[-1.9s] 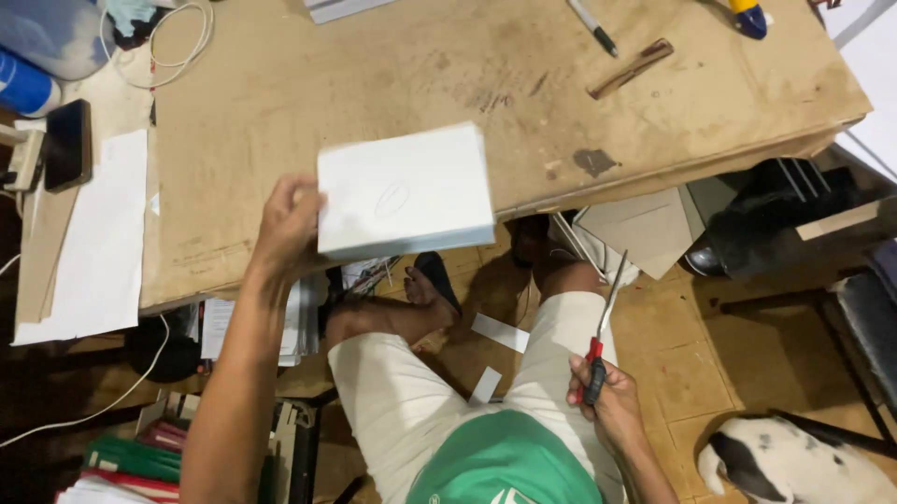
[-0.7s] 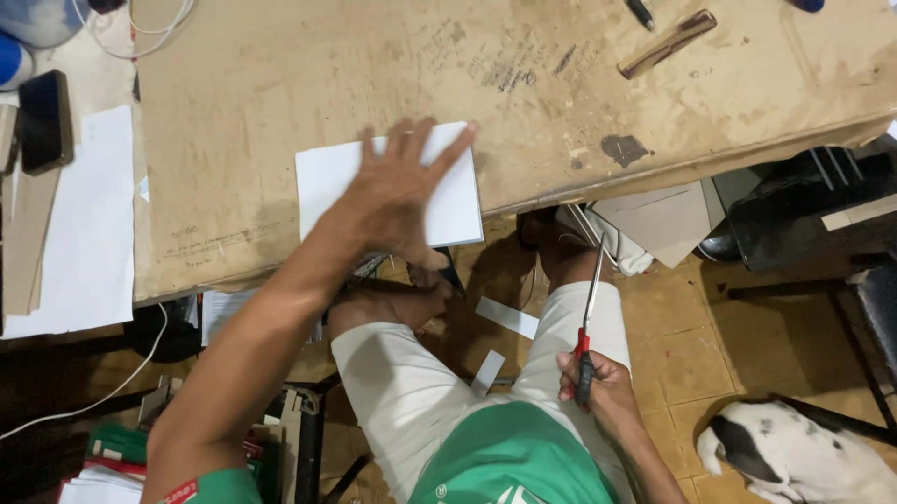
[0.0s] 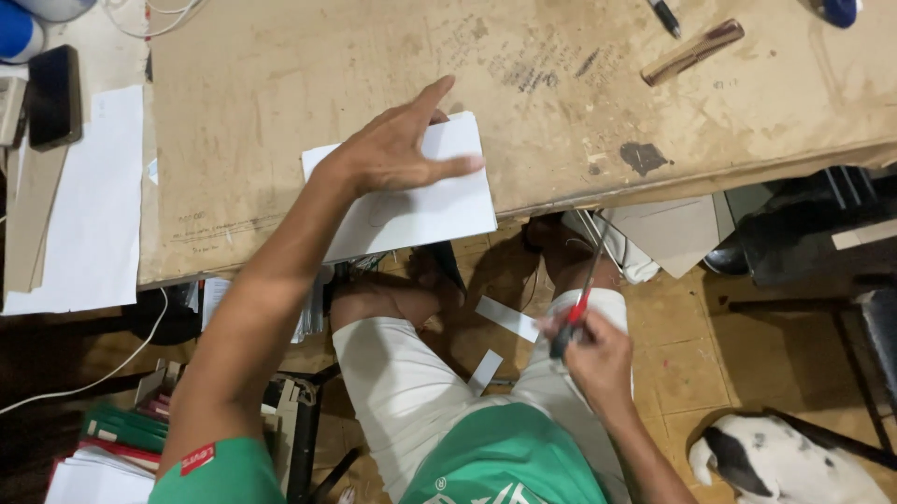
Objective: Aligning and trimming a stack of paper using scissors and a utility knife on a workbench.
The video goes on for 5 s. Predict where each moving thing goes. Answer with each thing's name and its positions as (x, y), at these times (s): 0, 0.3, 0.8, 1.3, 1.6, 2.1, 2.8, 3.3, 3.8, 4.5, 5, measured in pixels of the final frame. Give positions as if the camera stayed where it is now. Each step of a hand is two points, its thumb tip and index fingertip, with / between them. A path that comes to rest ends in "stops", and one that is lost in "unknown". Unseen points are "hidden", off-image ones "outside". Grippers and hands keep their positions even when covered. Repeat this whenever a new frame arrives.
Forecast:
thick white paper block with oval mark: (401, 193) (403, 186) (403, 186) (403, 186) (403, 186) (403, 186) (437, 227) (451, 234) stops
red and black scissors: (579, 305) (486, 209) (489, 182) (490, 193) (487, 187) (645, 238) (569, 359) (545, 354) (545, 349) (539, 350) (542, 343)
left hand: (475, 181)/(454, 77) (452, 125)/(451, 82) (462, 125)/(446, 83) (465, 117)/(450, 89) (465, 110)/(449, 101) (480, 245)/(475, 226) (476, 276)/(494, 296) (502, 281)/(497, 296) stops
right hand: (538, 327)/(547, 317) (518, 239)/(517, 218) (493, 233)/(504, 211) (523, 230)/(518, 207) (526, 229)/(514, 207) (583, 266)/(600, 264) (555, 400)/(555, 406) (543, 392)/(527, 409) (530, 384)/(526, 399) (517, 385)/(533, 401) (525, 384)/(532, 398)

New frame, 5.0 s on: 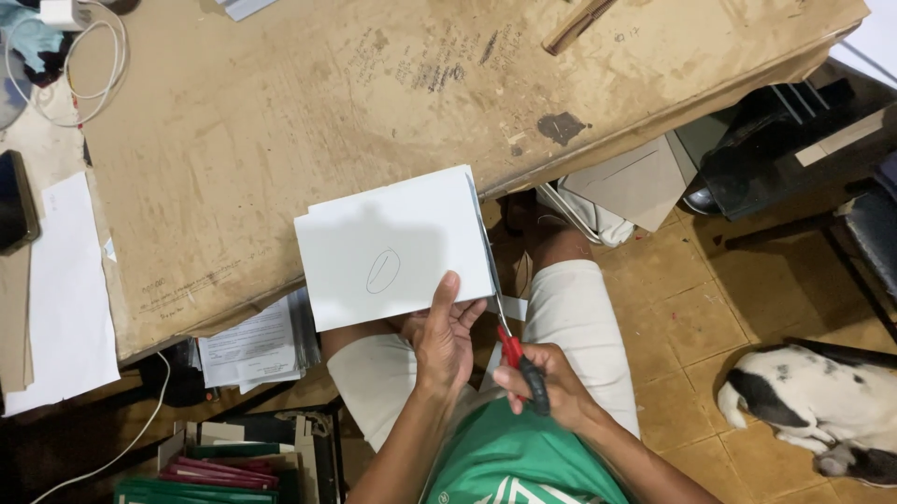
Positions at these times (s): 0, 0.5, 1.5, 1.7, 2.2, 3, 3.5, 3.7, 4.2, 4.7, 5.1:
thick white paper block with oval mark: (395, 249) (395, 249) (400, 255) (405, 264) (407, 276) (405, 282) (407, 287) stops
red and black scissors: (506, 330) (506, 334) (517, 349) (508, 326) (509, 329) (503, 323) (505, 321) (504, 320) (505, 320) (505, 308) (509, 304)
left hand: (455, 278)/(453, 296) (454, 280)/(454, 299) (461, 289)/(456, 304) (462, 300)/(461, 311) (465, 315)/(456, 340) (463, 318)/(473, 312) (461, 332)/(458, 329) (462, 333)/(456, 322) (461, 333)/(443, 308) (462, 341)/(444, 318) (467, 335)/(444, 296)
right hand: (495, 375)/(507, 386) (487, 370)/(508, 384) (506, 389)/(515, 403) (495, 365)/(505, 375) (486, 352)/(494, 363) (487, 357)/(496, 363) (482, 356)/(488, 348) (487, 357)/(496, 353) (491, 361)/(505, 360) (494, 346)/(495, 337) (490, 336)/(500, 338)

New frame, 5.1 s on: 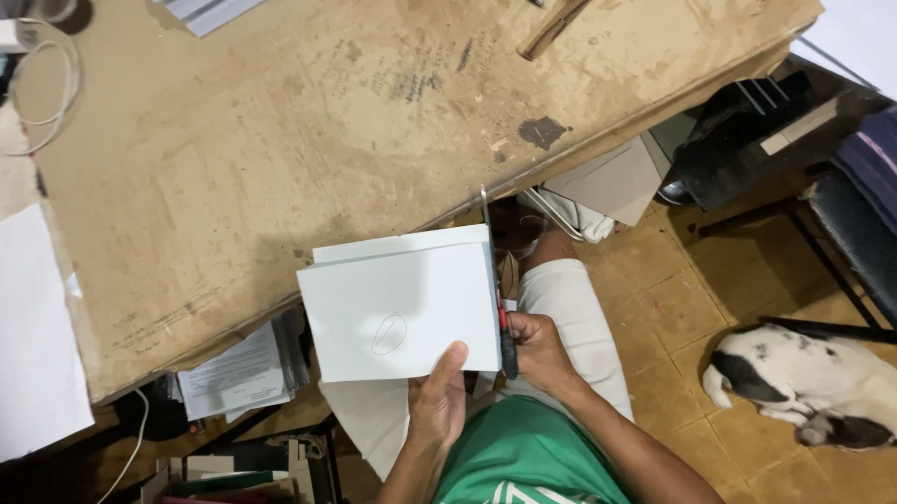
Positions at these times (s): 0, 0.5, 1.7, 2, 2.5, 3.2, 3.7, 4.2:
thick white paper block with oval mark: (401, 304) (401, 304) (357, 234) (380, 244) stops
red and black scissors: (502, 312) (506, 331) (505, 364) (488, 358) (488, 355) (489, 355) (496, 356) (500, 359)
left hand: (462, 348)/(435, 308) (463, 348)/(437, 311) (391, 297)/(407, 290) (408, 313)/(423, 325) (418, 313)/(427, 330) (419, 313)/(428, 330) (420, 314)/(428, 339) (397, 321)/(412, 315)
right hand: (484, 346)/(495, 347) (496, 373)/(505, 368) (511, 407)/(517, 412) (493, 399)/(498, 409) (494, 400)/(498, 407) (491, 396)/(500, 409) (493, 398)/(514, 408) (492, 399)/(509, 407)

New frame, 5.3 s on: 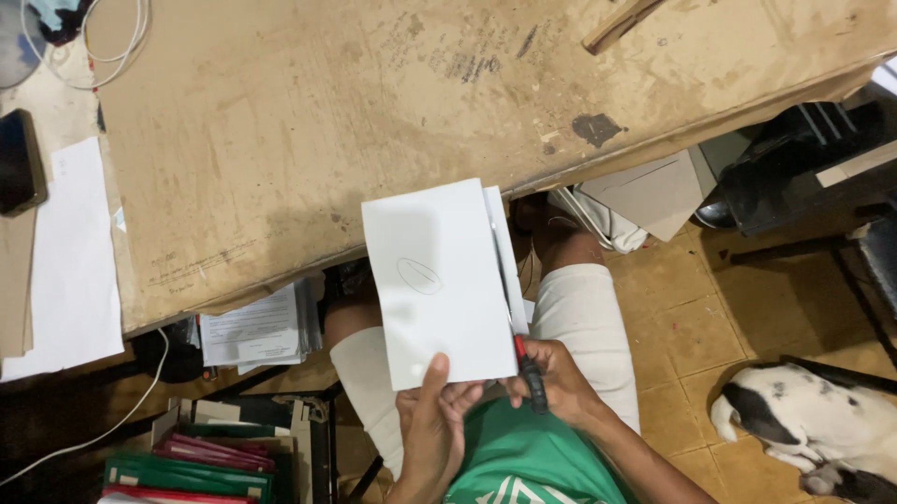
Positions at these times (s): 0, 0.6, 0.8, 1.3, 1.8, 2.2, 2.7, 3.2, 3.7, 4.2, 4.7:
thick white paper block with oval mark: (439, 284) (440, 295) (443, 300) (442, 303) (393, 256) (361, 183) (357, 196) (370, 170) (374, 155) (355, 164) (590, 324)
red and black scissors: (519, 340) (516, 336) (517, 335) (513, 335) (551, 286) (596, 70) (556, 67) stops
left hand: (442, 360)/(463, 367) (443, 372)/(466, 384) (442, 378)/(457, 396) (440, 378)/(456, 370) (366, 348)/(366, 333) (288, 192)/(293, 189) (293, 223)/(277, 189) (307, 189)/(266, 154) (256, 118)/(271, 139) (288, 165)/(256, 155) (515, 296)/(499, 264)
right hand: (503, 384)/(500, 374) (496, 373)/(501, 368) (493, 369)/(499, 364) (489, 366)/(486, 356) (553, 327)/(562, 331) (598, 121)/(613, 99) (470, 136)/(492, 84) (422, 183)/(422, 130) (387, 121)/(408, 113) (395, 147)/(416, 120) (647, 345)/(644, 327)

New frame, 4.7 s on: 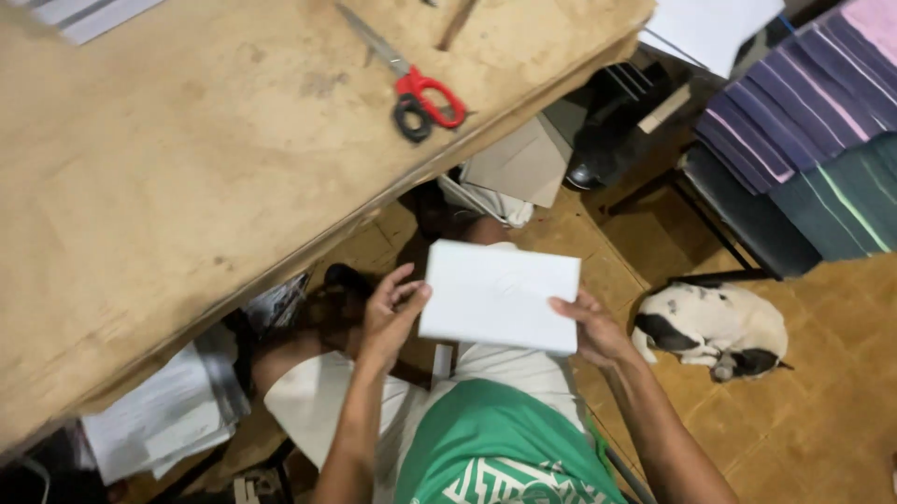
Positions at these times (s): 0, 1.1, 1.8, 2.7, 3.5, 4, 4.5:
thick white paper block with oval mark: (500, 297) (594, 113) stops
stack of printed documents: (157, 410) (157, 410) (157, 410) (157, 410) (267, 392) (320, 469) (295, 287)
left hand: (426, 291)/(405, 267) (380, 315)/(330, 301) (272, 385)/(266, 389) (166, 438)/(158, 450) (230, 484)/(235, 448) outside (101, 388)/(123, 347)
right hand: (548, 298)/(544, 285) (660, 116)/(668, 114) (533, 185)/(538, 198) (233, 364)/(249, 335) (245, 422)/(265, 387) outside/(293, 500) (367, 348)/(364, 301)

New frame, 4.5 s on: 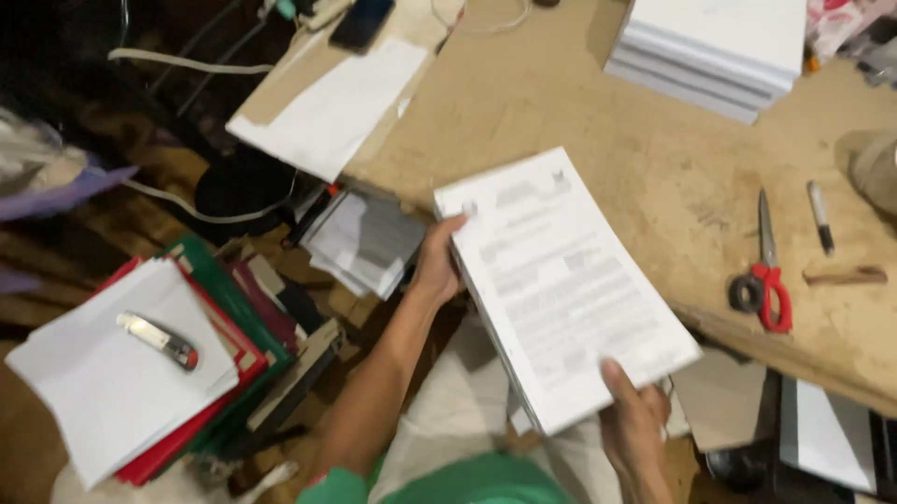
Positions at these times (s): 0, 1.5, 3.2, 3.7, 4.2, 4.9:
red and black scissors: (767, 269) (767, 269) (767, 269) (767, 269) (833, 266) (857, 260)
stack of printed documents: (563, 287) (641, 200) (775, 214) stops
large blank white sheets: outside outside outside (562, 176) (592, 176) (624, 243)
left hand: (460, 216)/(476, 210) (549, 213)/(533, 176) (582, 246)/(580, 226) (506, 232)/(487, 204) (506, 183)/(503, 183) (560, 249)/(567, 205)
right hand: (601, 371)/(603, 344) (745, 281)/(750, 264) outside (770, 313)/(774, 306) (849, 269)/(869, 249) (641, 304)/(688, 257)

